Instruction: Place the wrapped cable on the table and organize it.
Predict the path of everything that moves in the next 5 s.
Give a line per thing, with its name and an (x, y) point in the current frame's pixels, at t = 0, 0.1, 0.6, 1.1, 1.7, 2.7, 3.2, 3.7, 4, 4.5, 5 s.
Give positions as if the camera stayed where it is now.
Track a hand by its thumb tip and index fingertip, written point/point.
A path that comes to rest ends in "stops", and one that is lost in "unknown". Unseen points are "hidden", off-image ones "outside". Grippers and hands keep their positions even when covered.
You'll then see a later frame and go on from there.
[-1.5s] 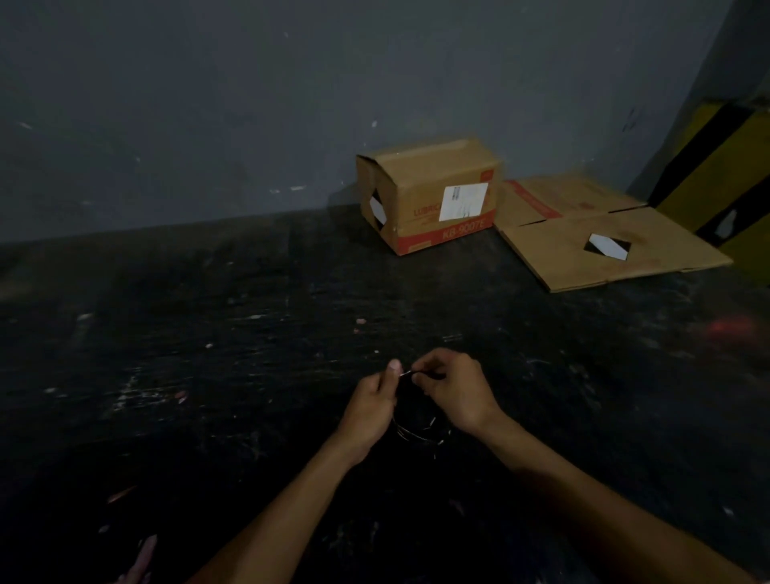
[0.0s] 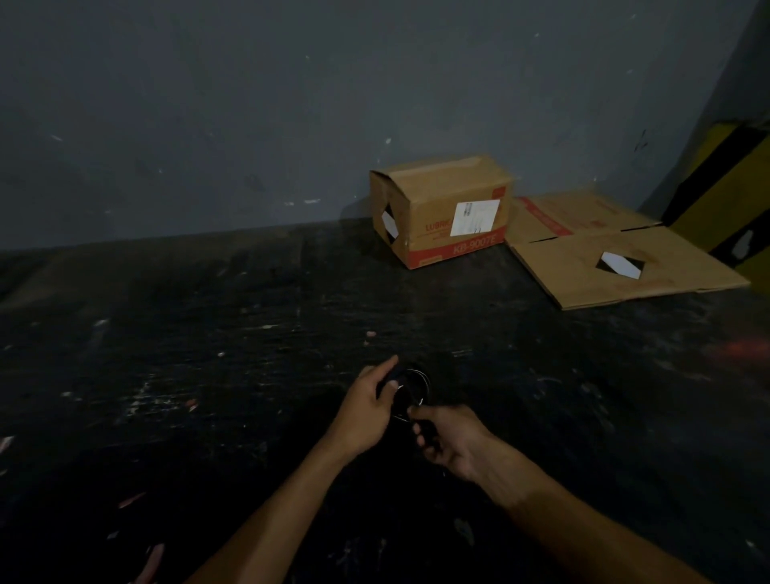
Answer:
coiled black cable: (408, 394) (417, 396) (411, 391) (407, 386) (406, 392) (398, 416) (402, 440) (405, 454) (413, 429) (394, 418) (390, 418)
left hand: (392, 382)/(396, 354) (397, 383)/(404, 356) (402, 381)/(404, 357) (399, 381)/(386, 360) (403, 384)/(386, 359) (397, 394)/(387, 386) (404, 407)/(397, 398) (408, 405)/(406, 405) (394, 412)/(391, 405) (361, 428)/(359, 417) (356, 428)/(356, 419)
right hand: (404, 415)/(406, 418) (405, 407)/(402, 411) (400, 390)/(390, 383) (403, 387)/(396, 383) (399, 390)/(394, 389) (399, 401)/(395, 387) (404, 386)/(399, 390) (409, 390)/(403, 396) (435, 385)/(428, 384) (431, 409)/(421, 405) (427, 418)/(418, 407)

